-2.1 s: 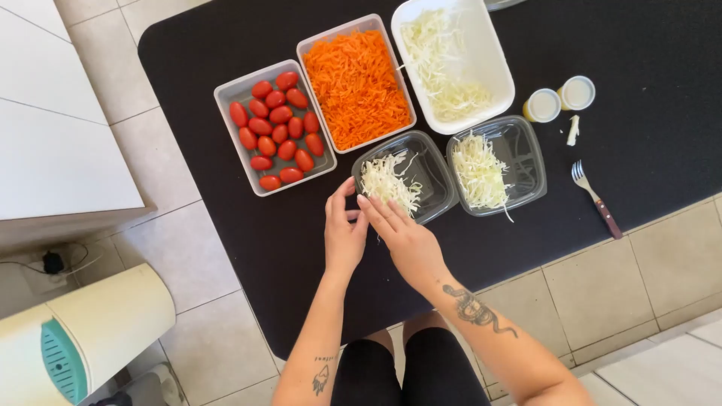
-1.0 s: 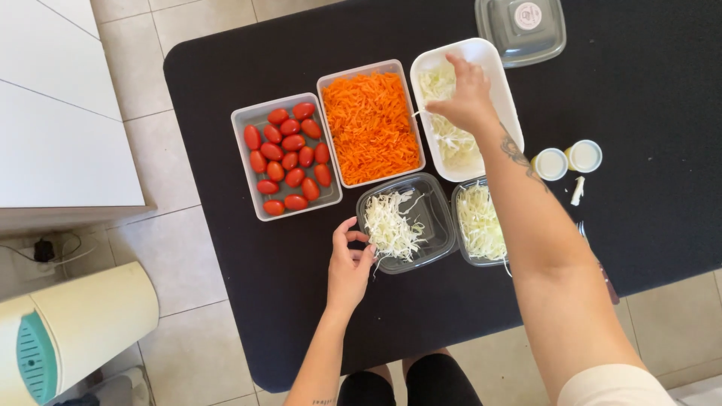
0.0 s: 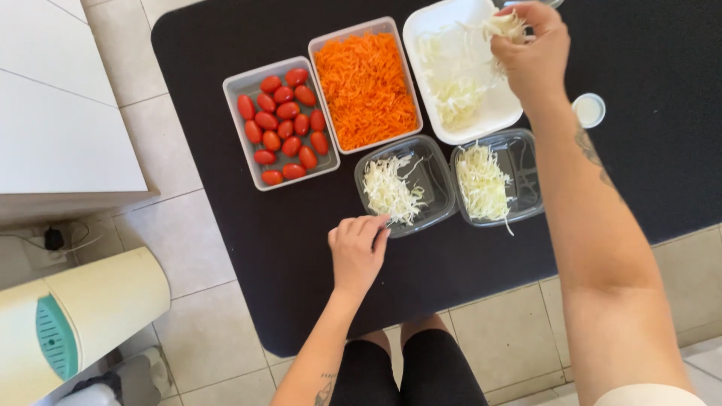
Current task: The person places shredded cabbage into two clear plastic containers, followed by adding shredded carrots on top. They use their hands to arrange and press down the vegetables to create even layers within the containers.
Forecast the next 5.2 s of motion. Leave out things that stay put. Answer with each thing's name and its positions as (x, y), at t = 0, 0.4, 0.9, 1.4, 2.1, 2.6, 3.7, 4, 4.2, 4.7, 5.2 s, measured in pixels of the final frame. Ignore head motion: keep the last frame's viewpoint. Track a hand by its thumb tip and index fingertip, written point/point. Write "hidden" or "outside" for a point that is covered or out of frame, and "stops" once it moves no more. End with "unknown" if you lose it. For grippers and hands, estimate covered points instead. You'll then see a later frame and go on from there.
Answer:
bunch of shredded cabbage: (503, 29) (402, 162) (375, 182) (388, 183) (386, 186) (386, 192) (386, 192) (386, 192) (386, 192) (379, 187) (395, 187)
pinch of shredded cabbage: hidden hidden hidden hidden hidden hidden (498, 58) (427, 156) (389, 170) (379, 170) hidden
left hand: (384, 231)/(389, 219) (380, 224)/(380, 215) (382, 193)/(368, 177) (373, 188)/(380, 180) (384, 219)/(383, 214) (367, 195)/(370, 168) (362, 206)/(371, 184) (352, 198)/(354, 175) (362, 200)/(354, 171) (368, 186)/(373, 171) (359, 208)/(361, 204)
right hand: (495, 41)/(498, 20) (400, 177)/(407, 149) (373, 197)/(385, 161) (388, 221)/(379, 202) (402, 213)/(411, 188) (452, 84)/(459, 57) (483, 61)/(490, 55) (418, 161)/(433, 147) (376, 174)/(389, 162) (384, 191)/(377, 170) (419, 207)/(410, 191)

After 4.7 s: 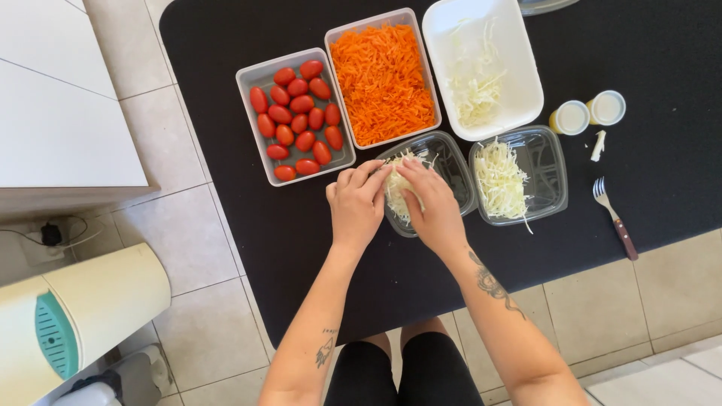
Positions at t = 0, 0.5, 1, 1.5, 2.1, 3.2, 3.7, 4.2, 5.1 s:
bunch of shredded cabbage: (397, 186) (411, 186) (411, 186) (411, 186) (411, 186) (409, 184) (399, 177) (413, 187) (410, 183)
pinch of shredded cabbage: hidden hidden hidden (490, 95) (527, 88) hidden hidden hidden hidden
left hand: (384, 184)/(389, 169) (372, 207)/(376, 203) (414, 227)/(414, 207) (404, 234)/(410, 219) (396, 222)/(392, 207) (386, 212)/(378, 197) (389, 203)/(385, 201) (399, 181)/(398, 182) (413, 237)/(412, 230)
right hand: (400, 190)/(394, 168) (437, 207)/(428, 190) (489, 160)/(490, 147) (491, 111)/(485, 87) (517, 91)/(519, 82) (396, 227)/(444, 172) (386, 206)/(414, 182) (432, 218)/(441, 195) (434, 223)/(437, 205)

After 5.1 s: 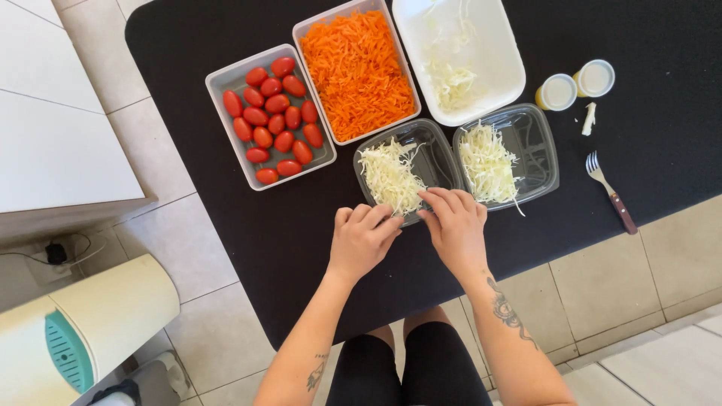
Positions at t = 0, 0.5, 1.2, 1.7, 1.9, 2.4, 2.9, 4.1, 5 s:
bunch of shredded cabbage: (390, 175) (396, 184) (377, 190) (377, 190) (377, 190) (376, 189) (379, 184) (392, 176) (392, 176)
pinch of shredded cabbage: hidden (454, 86) (472, 65) (380, 164) (378, 161) (377, 161) (378, 158) hidden hidden
left hand: (399, 230)/(397, 223) (391, 192)/(384, 172) (380, 208)/(373, 182) (362, 189)/(355, 174) (372, 173)/(369, 158) (370, 171)/(367, 167) (367, 171)/(368, 154) (389, 221)/(387, 210) (459, 144)/(454, 119)
right hand: (419, 213)/(421, 195) (458, 174)/(448, 162) (471, 68)/(473, 58) (389, 173)/(390, 155) (381, 171)/(378, 150) (389, 170)/(385, 156) (397, 171)/(380, 159) (466, 164)/(454, 150) (467, 46)/(451, 45)

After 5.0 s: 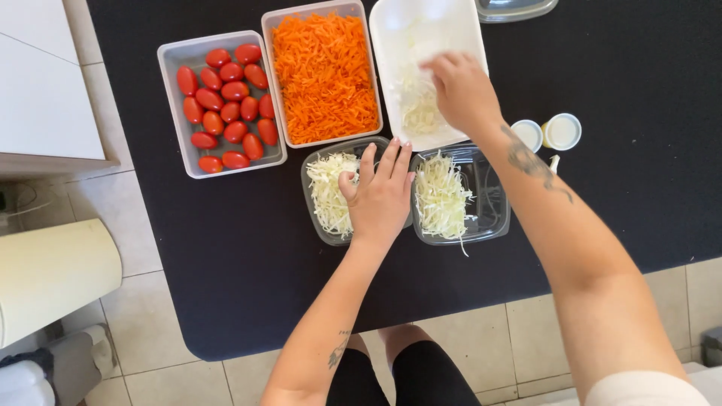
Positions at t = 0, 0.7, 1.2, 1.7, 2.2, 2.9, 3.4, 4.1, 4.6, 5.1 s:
bunch of shredded cabbage: (419, 109) (423, 112) (428, 110) (455, 141) (436, 179) (447, 191) (449, 187) (449, 196) (440, 185) (432, 180)
left hand: (409, 171)/(408, 144) (409, 168)/(411, 143) (437, 211)/(432, 181) (415, 204)/(407, 178) (423, 189)/(422, 166) (440, 176)/(437, 168) (430, 158)/(436, 160) (442, 169)/(441, 164) (427, 193)/(425, 186) (420, 221)/(417, 218)
right hand: (436, 72)/(422, 67) (416, 110)/(421, 73) (427, 119)/(422, 113) (457, 149)/(458, 125) (444, 198)/(448, 162) (462, 197)/(463, 188) (449, 226)/(431, 219) (462, 221)/(458, 215) (443, 212)/(447, 210) (424, 199)/(426, 203)

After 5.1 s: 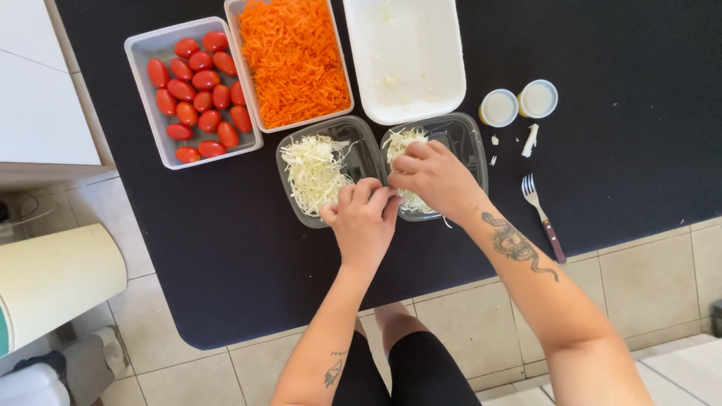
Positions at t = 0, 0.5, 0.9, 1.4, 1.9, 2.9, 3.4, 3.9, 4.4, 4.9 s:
bunch of shredded cabbage: (404, 158) (415, 170) (415, 170) (421, 174) (411, 166) (416, 175) stops
few cabbage shreds: hidden hidden hidden hidden (392, 82) (390, 104) (383, 103) (356, 141) (288, 215) hidden
left hand: (394, 200)/(390, 197) (409, 213)/(406, 207) (444, 223)/(450, 227) (412, 168)/(405, 156) (406, 173)/(407, 144) (375, 120)/(377, 124) (383, 131)/(382, 123) (285, 210)/(277, 196) (298, 232)/(285, 216) (298, 224)/(283, 211)
right hand: (397, 177)/(398, 181) (442, 207)/(450, 201) (440, 174)/(443, 176) (446, 171)/(442, 162) (410, 185)/(414, 147) (404, 107)/(395, 106) (386, 111)/(383, 102) (369, 153)/(367, 136) (302, 217)/(293, 202) (310, 220)/(297, 203)

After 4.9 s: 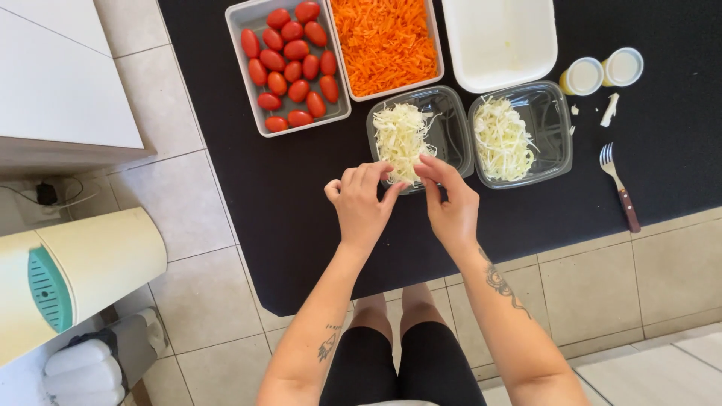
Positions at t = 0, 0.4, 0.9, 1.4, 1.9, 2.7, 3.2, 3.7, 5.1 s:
bunch of shredded cabbage: (502, 140) (502, 140) (502, 140) (502, 140) (502, 140) (502, 140) (502, 140) (506, 136) (518, 133)
left hand: (401, 184)/(390, 170) (380, 181)/(371, 165) (391, 168)/(384, 154) (391, 170)/(369, 125) (392, 150)/(409, 125) (386, 154)/(385, 143) (413, 171)/(414, 161) (497, 183)/(514, 144) (456, 211)/(454, 208)
right hand: (421, 178)/(417, 158) (409, 181)/(398, 171) (389, 137)/(435, 103) (389, 127)/(420, 103) (428, 124)/(424, 108) (425, 167)/(412, 145) (463, 157)/(451, 133) (532, 128)/(549, 110) (526, 99)/(527, 85)

